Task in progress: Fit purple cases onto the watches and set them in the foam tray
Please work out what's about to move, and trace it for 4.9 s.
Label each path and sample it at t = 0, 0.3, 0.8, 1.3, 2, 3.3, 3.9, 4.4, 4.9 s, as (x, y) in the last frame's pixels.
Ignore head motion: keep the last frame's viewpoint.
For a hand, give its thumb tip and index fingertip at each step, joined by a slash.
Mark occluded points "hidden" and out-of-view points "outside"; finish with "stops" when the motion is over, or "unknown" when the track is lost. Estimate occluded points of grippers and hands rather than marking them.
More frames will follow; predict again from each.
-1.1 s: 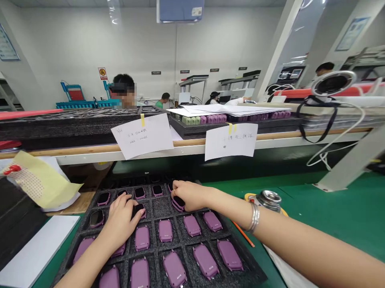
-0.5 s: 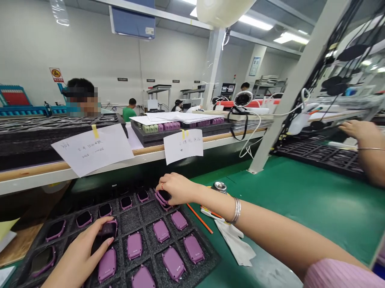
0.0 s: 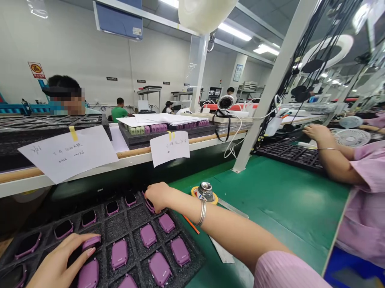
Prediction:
purple smartwatch: (91, 242) (88, 240) (79, 282) (97, 281) outside outside outside outside outside
purple smartwatch: (152, 203) (148, 210) (141, 228) (128, 259) (120, 285) outside outside outside (116, 283)
purple smartwatch: (150, 207) (146, 215) (135, 233) (117, 265) outside outside outside outside outside
purple smartwatch: hidden hidden hidden (109, 272) outside outside outside outside outside
left hand: (94, 247)/(97, 234) (94, 240)/(94, 236) (100, 250)/(103, 257) (100, 247)/(115, 251) (84, 268)/(111, 254) outside/(125, 263) outside/(124, 257) outside/(116, 271) unknown
right hand: (150, 209)/(149, 203) (142, 213)/(144, 204) (146, 215)/(147, 208) (121, 278)/(103, 260) outside/(77, 241) outside/(73, 246) outside/(62, 265) (113, 239)/(91, 231) outside/(92, 219)

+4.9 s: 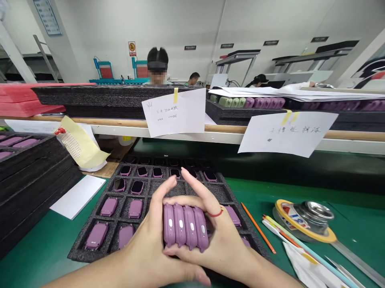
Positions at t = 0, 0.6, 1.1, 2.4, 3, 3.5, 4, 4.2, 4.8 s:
purple smartwatch: (169, 225) (171, 222) (170, 225) (170, 221) (163, 228) (159, 227) (158, 238) (159, 240) (157, 232)
purple smartwatch: (202, 229) (202, 229) (203, 233) (202, 231) (196, 238) (192, 233) (191, 230) (192, 232) (188, 223)
purple smartwatch: (191, 226) (191, 225) (192, 228) (191, 229) (185, 230) (180, 230) (180, 231) (181, 233) (178, 224)
purple smartwatch: (180, 224) (181, 222) (181, 225) (181, 223) (174, 227) (170, 229) (170, 235) (171, 237) (168, 230)
right hand: (164, 253)/(184, 169) (172, 244)/(186, 175) (172, 245)/(188, 179) (173, 238)/(183, 176) (172, 239)/(177, 186) (169, 252)/(175, 194) (206, 188)/(182, 170) (197, 194)/(169, 180) (183, 220)/(161, 199)

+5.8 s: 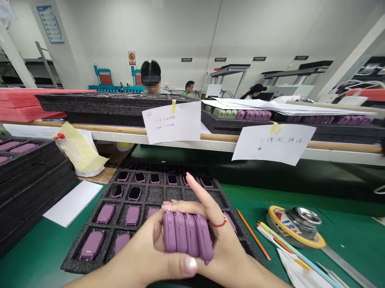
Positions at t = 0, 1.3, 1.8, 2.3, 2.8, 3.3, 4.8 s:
purple smartwatch: (170, 232) (144, 223) (145, 223) (145, 222) (148, 220) (148, 212) (152, 234)
purple smartwatch: (204, 238) (174, 235) (176, 236) (175, 231) (177, 231) (195, 192) (195, 197)
purple smartwatch: (192, 235) (158, 221) (159, 220) (160, 223) (160, 230) (166, 214) (172, 234)
purple smartwatch: (180, 233) (152, 220) (152, 220) (152, 220) (153, 217) (157, 212) (159, 236)
left hand: (206, 275)/(191, 204) (159, 223)/(186, 217) (162, 224)/(186, 218) (164, 222)/(180, 215) (165, 210)/(181, 218) (167, 201)/(168, 201) (167, 204)/(182, 218)
right hand: (167, 258)/(189, 176) (174, 253)/(175, 211) (197, 230)/(197, 204) (177, 259)/(166, 243) (174, 254)/(170, 209) (191, 203)/(188, 184) (206, 202)/(206, 201)

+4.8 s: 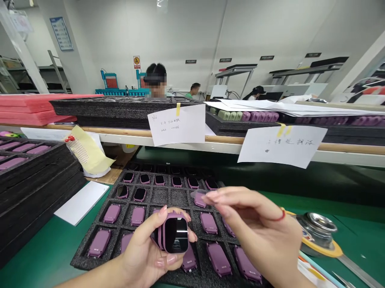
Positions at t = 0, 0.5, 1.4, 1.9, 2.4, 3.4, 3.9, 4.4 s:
purple smartwatch: (158, 234) (156, 235) (159, 221) (164, 233) (162, 239) (160, 240) (160, 241) (169, 234)
purple smartwatch: (176, 234) (174, 233) (215, 188) hidden hidden (218, 202) stops
purple smartwatch: (164, 235) (163, 236) (166, 218) (179, 228) (178, 230) (176, 231) (178, 237) (180, 194)
left hand: (172, 204)/(187, 219) (168, 206)/(183, 220) (172, 207)/(174, 207) (174, 201)/(189, 219) (172, 200)/(190, 220) (169, 201)/(187, 219) (171, 202)/(188, 227) (178, 213)/(182, 219)
right hand: (210, 203)/(210, 202) (179, 260)/(171, 248) (211, 196)/(208, 185) (189, 241)/(190, 215) (208, 199)/(210, 209) (195, 252)/(175, 251) (177, 252)/(175, 215) (180, 200)/(176, 188)

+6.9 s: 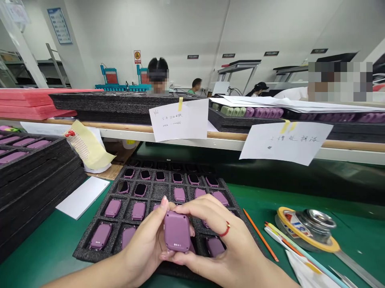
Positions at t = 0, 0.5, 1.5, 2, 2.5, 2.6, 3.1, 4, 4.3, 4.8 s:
purple smartwatch: (177, 231) (163, 189) (161, 190) stops
bunch of purple smartwatches: hidden hidden (122, 187) (127, 174) (143, 175) (144, 173) (170, 217) (179, 235) (179, 240) (178, 243)
orange stick tool: (260, 234) (260, 234) (260, 234) (260, 234) (260, 234) (260, 234) (260, 234) (260, 234) (260, 234) (288, 220)
left hand: (171, 193)/(183, 220) (197, 262)/(196, 263) (197, 269)/(199, 267) unknown
right hand: (173, 252)/(173, 212) (161, 195)/(161, 183) (120, 192)/(120, 186) (125, 177)/(126, 172) (139, 176)/(140, 172) (139, 176)/(139, 172) (165, 229)/(154, 196) (166, 264)/(170, 215) (172, 279)/(170, 217) (240, 219)/(231, 213)

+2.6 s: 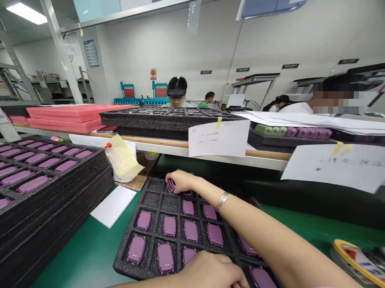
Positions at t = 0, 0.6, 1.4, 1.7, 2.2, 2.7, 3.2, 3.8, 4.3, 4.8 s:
bunch of purple smartwatches: (171, 186) (225, 238) (240, 260) (244, 266) (224, 268) (222, 272) (222, 272) (232, 279) (235, 284) (234, 283)
orange stick tool: (313, 261) (313, 261) (313, 261) (313, 261) (352, 254) outside outside outside (253, 242) (255, 248)
left hand: outside (201, 202)/(229, 216) (261, 281)/(225, 226) outside/(230, 230) outside/(224, 245) outside/(218, 252) outside/(218, 253) outside/(225, 263) outside/(238, 273) outside/(234, 272)
right hand: (166, 188)/(166, 183) (217, 251)/(212, 214) outside/(234, 237) outside/(236, 239) (298, 250)/(282, 240) (357, 251)/(361, 253) outside (379, 242)/outside (234, 252)/(243, 262) (239, 253)/(244, 271)

